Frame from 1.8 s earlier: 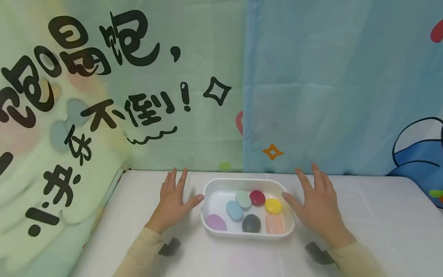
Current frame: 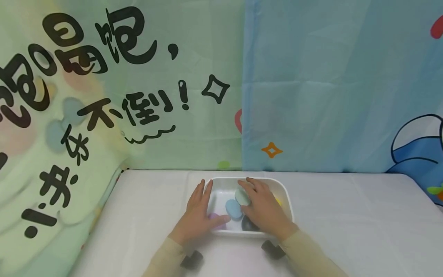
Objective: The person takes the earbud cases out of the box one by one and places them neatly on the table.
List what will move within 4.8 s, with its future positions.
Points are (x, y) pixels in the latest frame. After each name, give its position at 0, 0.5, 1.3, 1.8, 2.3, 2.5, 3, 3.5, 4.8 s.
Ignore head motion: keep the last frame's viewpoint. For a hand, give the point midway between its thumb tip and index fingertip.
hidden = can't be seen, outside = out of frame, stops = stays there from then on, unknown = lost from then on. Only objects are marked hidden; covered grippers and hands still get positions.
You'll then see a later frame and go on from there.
mint green earbud case: (242, 197) (241, 198) (240, 199) (240, 200) (242, 196) (246, 194) (253, 190) (263, 186) (303, 187)
right hand: (254, 189) (253, 192) (253, 194) (251, 194) (253, 189) (257, 187) (262, 183) (272, 179) (310, 181)

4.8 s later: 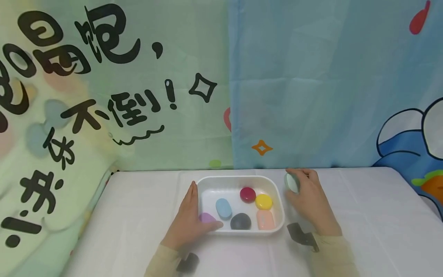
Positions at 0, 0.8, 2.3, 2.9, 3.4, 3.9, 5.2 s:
mint green earbud case: (292, 183) (291, 190) stops
right hand: (300, 177) (298, 184) (294, 174) (273, 179) (260, 184) (243, 192) (231, 202)

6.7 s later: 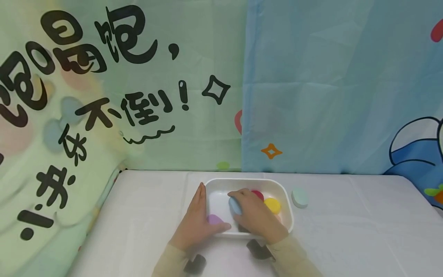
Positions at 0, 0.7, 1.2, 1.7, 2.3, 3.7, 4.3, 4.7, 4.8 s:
light blue earbud case: (235, 205) (245, 202) (257, 201) (273, 196) (298, 193) (314, 194) (317, 197) stops
right hand: (246, 199) (254, 195) (265, 192) (280, 189) (303, 185) (321, 188) (323, 191) (323, 188) (321, 187)

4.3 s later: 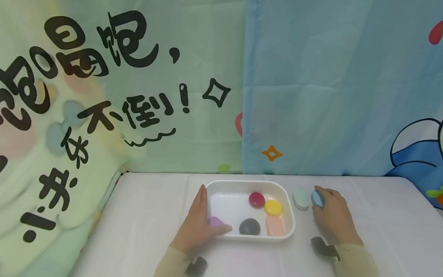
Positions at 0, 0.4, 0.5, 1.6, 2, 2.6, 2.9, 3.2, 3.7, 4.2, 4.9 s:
purple earbud case: (215, 222) (215, 222) (215, 222) (215, 222) (215, 222) (215, 222) (215, 222) (215, 223) (216, 223) (219, 221) (228, 212)
right hand: (324, 193) (324, 190) (322, 189) (274, 192) (253, 199) (236, 209) (231, 211) (228, 214) (228, 214) (230, 214) (238, 205)

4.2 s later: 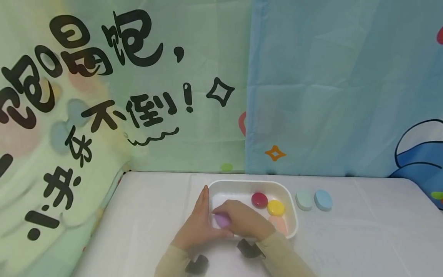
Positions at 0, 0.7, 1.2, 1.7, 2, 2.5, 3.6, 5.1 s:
purple earbud case: (222, 220) (231, 211) (243, 206) (260, 199) (271, 198) (294, 194) (334, 193) (339, 199)
right hand: (233, 214) (241, 204) (251, 197) (267, 192) (277, 191) (299, 187) (337, 186) (344, 193)

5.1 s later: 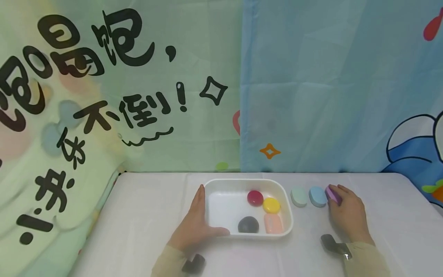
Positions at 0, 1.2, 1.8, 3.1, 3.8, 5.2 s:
right hand: (339, 188) (329, 179) (305, 179) (262, 191) stops

